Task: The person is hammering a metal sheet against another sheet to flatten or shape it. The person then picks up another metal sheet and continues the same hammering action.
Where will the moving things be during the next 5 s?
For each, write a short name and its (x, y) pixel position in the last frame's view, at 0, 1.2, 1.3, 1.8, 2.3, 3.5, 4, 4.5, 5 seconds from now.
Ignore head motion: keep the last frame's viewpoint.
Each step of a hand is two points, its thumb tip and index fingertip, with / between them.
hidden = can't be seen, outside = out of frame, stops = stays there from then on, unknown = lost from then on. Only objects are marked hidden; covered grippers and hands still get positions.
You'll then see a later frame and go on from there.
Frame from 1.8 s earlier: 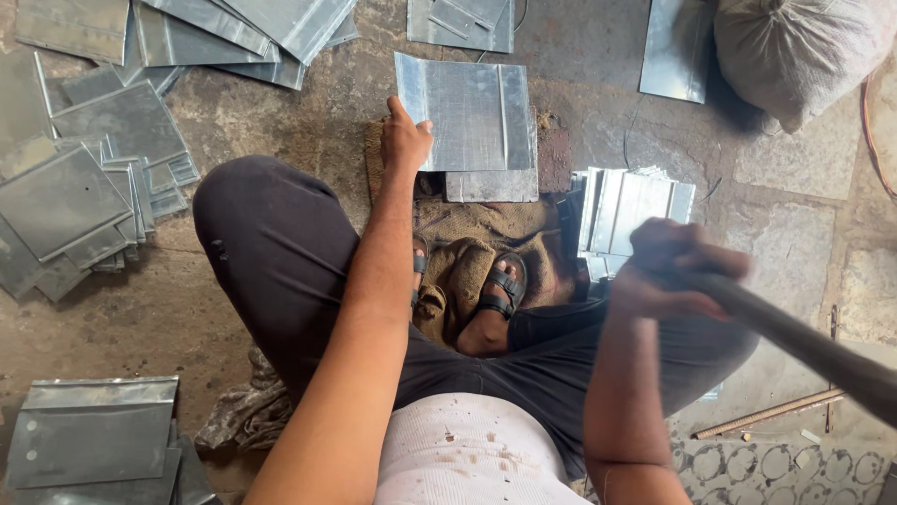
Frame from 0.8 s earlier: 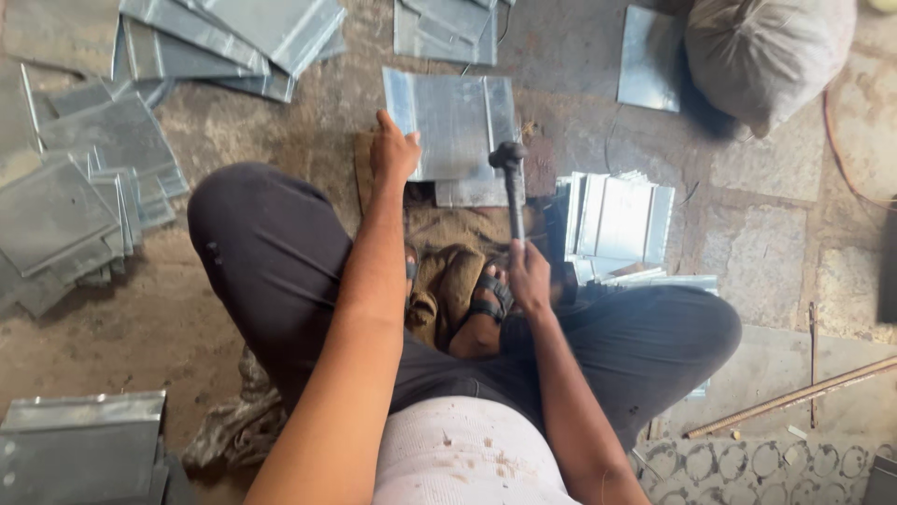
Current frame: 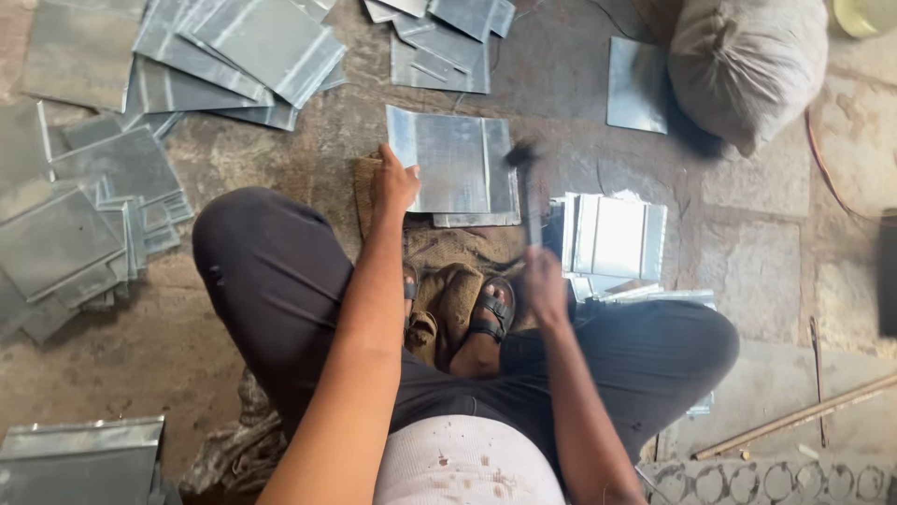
hammer: (531, 196) (585, 186) (504, 190) (788, 286) (653, 143) (520, 195) (797, 241) (558, 141) (503, 176)
left hand: (413, 159)/(386, 143) (417, 162)/(391, 145) (417, 157)/(390, 140) (419, 165)/(394, 150) (426, 162)/(379, 141) (420, 169)/(390, 146) (419, 176)/(387, 155) (417, 173)/(398, 157) (412, 171)/(392, 155)
right hand: (533, 250)/(523, 261) (550, 242)/(564, 236) (528, 233)/(525, 240) (646, 257)/(629, 222) (619, 235)/(602, 232) (531, 236)/(523, 238) (682, 256)/(653, 226) (559, 210)/(541, 235) (514, 221)/(511, 228)

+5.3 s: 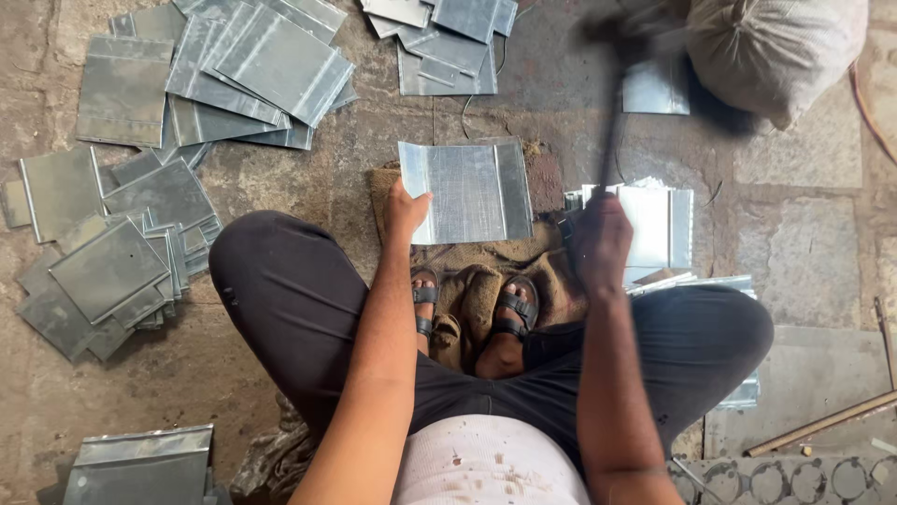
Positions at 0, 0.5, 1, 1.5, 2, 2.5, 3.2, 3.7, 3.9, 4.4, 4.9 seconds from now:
hammer: (614, 105) (520, 193) (622, 165) (644, 104) (529, 155) (519, 174) (525, 185) (595, 168) (572, 200) (548, 190) (555, 195)
galvanized metal sheet with creased edges: (465, 192) (465, 200) (468, 196) (470, 200) (461, 200) (459, 186) (448, 166) (446, 163) (445, 162) (445, 161) (459, 131)
left hand: (429, 195)/(408, 180) (431, 197)/(411, 180) (431, 198)/(409, 185) (430, 194)/(410, 179) (427, 199)/(407, 187) (424, 193)/(402, 179) (417, 183)/(390, 174) (411, 172)/(379, 157) (411, 172)/(380, 157) (408, 173)/(373, 160) (416, 158)/(398, 145)
right hand: (605, 198)/(585, 218) (533, 236)/(530, 248) (563, 213)/(552, 214) (615, 205)/(589, 210) (534, 214)/(522, 227) (532, 228)/(527, 244) (531, 239)/(526, 246) (587, 248)/(566, 241) (566, 237)/(543, 235) (543, 234)/(543, 237) (560, 228)/(545, 243)

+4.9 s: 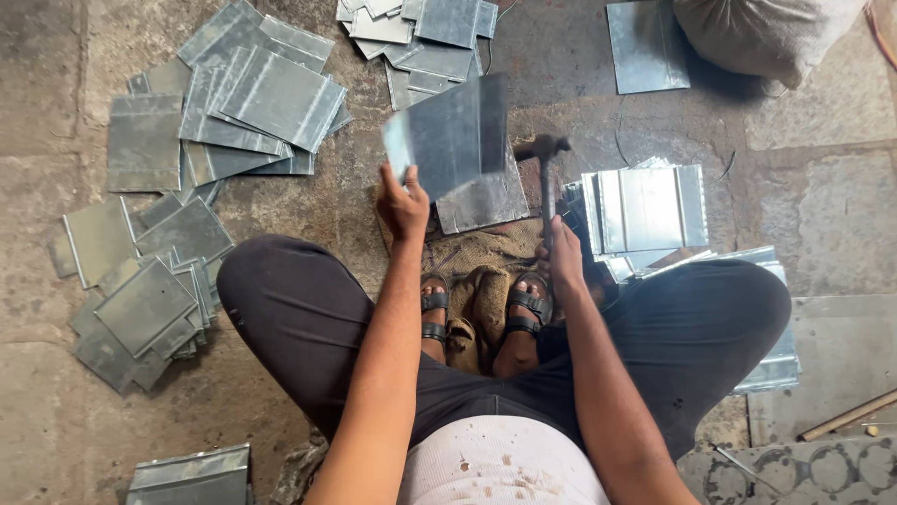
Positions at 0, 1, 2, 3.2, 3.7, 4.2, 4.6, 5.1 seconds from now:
hammer: (547, 187) (550, 230) (537, 201) (555, 208) (530, 227) (778, 313) (575, 144) (518, 212)
galvanized metal sheet with creased edges: (446, 136) (474, 186) (456, 170) (458, 169) stops
left hand: (408, 167)/(389, 157) (485, 243)/(464, 193) (462, 167)/(457, 147) (468, 168)/(459, 140) (473, 167)/(463, 138) (473, 167)/(458, 137) (473, 171)/(465, 141) (476, 177)/(465, 144)
right hand: (555, 219)/(543, 236) (533, 243)/(554, 222) (531, 234)/(534, 232) (562, 248)/(557, 271) (536, 263)/(531, 280) (661, 293)/(643, 252) (587, 223)/(579, 242) (544, 250)/(546, 262)

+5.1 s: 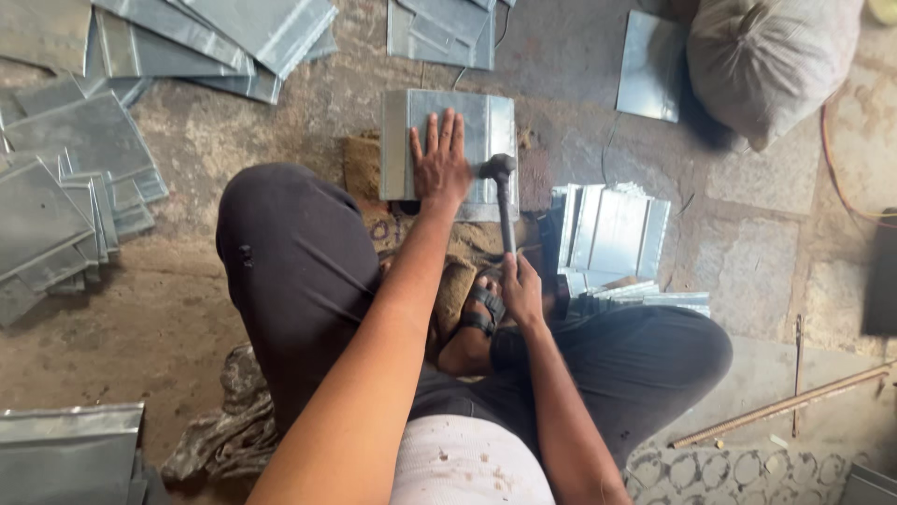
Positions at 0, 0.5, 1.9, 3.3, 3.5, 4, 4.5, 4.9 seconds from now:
hammer: (505, 208) (765, 320) (764, 293) (567, 159) (555, 155) (545, 162) (546, 161) (517, 185)
galvanized metal sheet with creased edges: (448, 147) (451, 158) (451, 174) (457, 172) (456, 172) (456, 168) (453, 161) (453, 146)
left hand: (462, 155)/(459, 114) (459, 162)/(458, 124) (464, 183)/(463, 144) (468, 186)/(468, 146) (465, 179)/(467, 138) (468, 172)/(463, 133) (464, 167)/(461, 128) (465, 154)/(462, 116)
right hand: (526, 254)/(518, 263) (669, 293)/(637, 251) (650, 280)/(619, 247) (546, 206)/(536, 211) (563, 214)/(542, 227) (557, 217)/(543, 235) (552, 221)/(536, 235) (532, 233)/(521, 249)

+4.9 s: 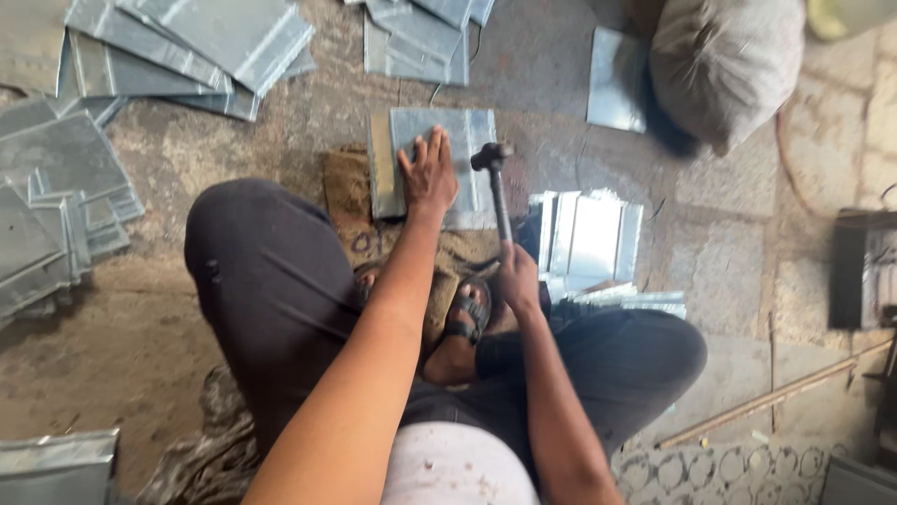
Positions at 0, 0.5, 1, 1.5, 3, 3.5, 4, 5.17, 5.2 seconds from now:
hammer: (498, 196) (505, 199) (495, 207) (502, 221) (519, 207) (485, 212) (494, 196) (756, 322) (772, 362)
galvanized metal sheet with creased edges: (435, 161) (430, 158) (422, 150) (425, 150) (407, 154) (415, 162) (420, 177) (426, 157) (426, 156)
left hand: (447, 168)/(443, 131) (438, 163)/(436, 124) (434, 146)/(429, 118) (444, 145)/(432, 116) (388, 157)/(353, 159) (411, 169)/(362, 116) (411, 180)/(334, 137) (405, 156)/(353, 156) (405, 156)/(354, 156)
right hand: (515, 242)/(506, 258) (513, 251)/(501, 267) (510, 265)/(501, 276) (510, 266)/(501, 282) (506, 248)/(503, 252) (483, 256)/(496, 235) (489, 244)/(501, 228) (651, 323)/(613, 307) (693, 358)/(642, 322)

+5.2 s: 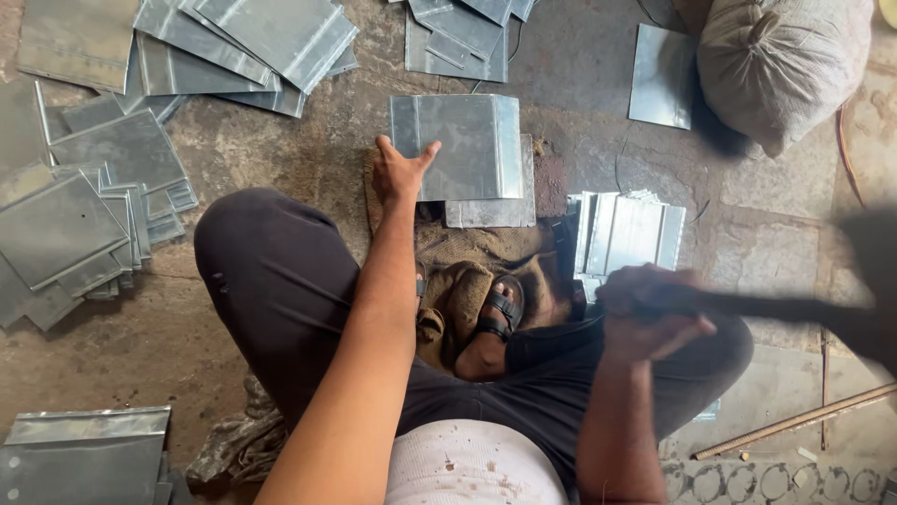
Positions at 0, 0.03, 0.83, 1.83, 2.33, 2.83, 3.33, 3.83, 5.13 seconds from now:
hammer: (792, 311) (807, 351) (670, 307) (667, 162) (549, 187) (514, 197) (558, 189) (533, 179) (519, 168)
galvanized metal sheet with creased edges: (455, 147) (455, 146) (453, 150) (453, 165) (455, 173) (457, 172) (460, 176) (461, 185) (456, 152)
left hand: (435, 146)/(386, 145) (435, 145)/(386, 146) (432, 146)/(379, 140) (435, 161)/(382, 151) (432, 160)/(384, 158) (434, 165)/(388, 164) (436, 172)/(382, 163) (438, 172)/(388, 165) (429, 144)/(385, 150)
right hand: (677, 310)/(637, 294) (720, 346)/(667, 308) (619, 309)/(588, 270) (641, 234)/(607, 249) (550, 231)/(535, 249) (530, 225)/(522, 231) (552, 215)/(540, 225) (549, 208)/(537, 222) (538, 203)/(529, 223)

